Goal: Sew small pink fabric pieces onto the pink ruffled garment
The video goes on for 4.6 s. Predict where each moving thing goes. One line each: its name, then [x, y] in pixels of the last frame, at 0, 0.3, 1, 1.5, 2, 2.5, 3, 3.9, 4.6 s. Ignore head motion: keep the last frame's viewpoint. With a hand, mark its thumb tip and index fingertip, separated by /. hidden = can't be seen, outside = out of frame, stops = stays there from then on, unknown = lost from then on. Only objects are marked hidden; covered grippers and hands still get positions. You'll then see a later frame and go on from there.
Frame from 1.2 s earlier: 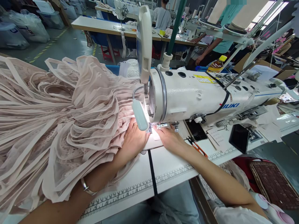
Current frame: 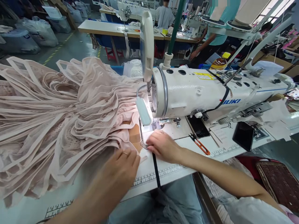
pink ruffled garment: [77, 121] [76, 123] [107, 116] [104, 113] [103, 108] [99, 112] [81, 119] stops
small pink fabric piece: hidden hidden [222, 133] [186, 136] [163, 131] [160, 135] [154, 132] [156, 132] [159, 130]
left hand: [131, 163]/[135, 166] [113, 162]/[122, 155] [137, 149]/[151, 138] [138, 140]/[151, 135] [150, 144]/[157, 138] [149, 144]/[156, 137] [143, 138]/[151, 130] [151, 141]/[157, 137] [154, 143]/[160, 134]
right hand: [145, 147]/[146, 144] [141, 164]/[143, 166] [219, 136]/[218, 134] [188, 140]/[185, 139] [170, 137]/[168, 140] [170, 135]/[166, 138] [158, 130]/[160, 133] [159, 135]/[156, 134] [166, 132]/[154, 128]

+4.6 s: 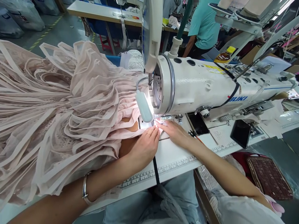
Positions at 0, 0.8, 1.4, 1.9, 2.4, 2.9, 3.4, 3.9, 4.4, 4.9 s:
left hand: [154, 140]/[160, 131] [152, 137]/[159, 129] [152, 135]/[158, 127] [152, 134]/[158, 126] [141, 130]/[148, 131] [146, 132]/[155, 127] [150, 131]/[151, 134] [150, 131]/[152, 135] [144, 133]/[154, 129] [147, 132]/[153, 130]
right hand: [166, 129]/[154, 124] [167, 128]/[154, 123] [166, 126]/[155, 123] [163, 126]/[154, 124] [166, 130]/[155, 128] [169, 127]/[158, 127] [168, 128]/[159, 130] [167, 129]/[159, 132] [165, 131]/[156, 134] [166, 131]/[155, 132]

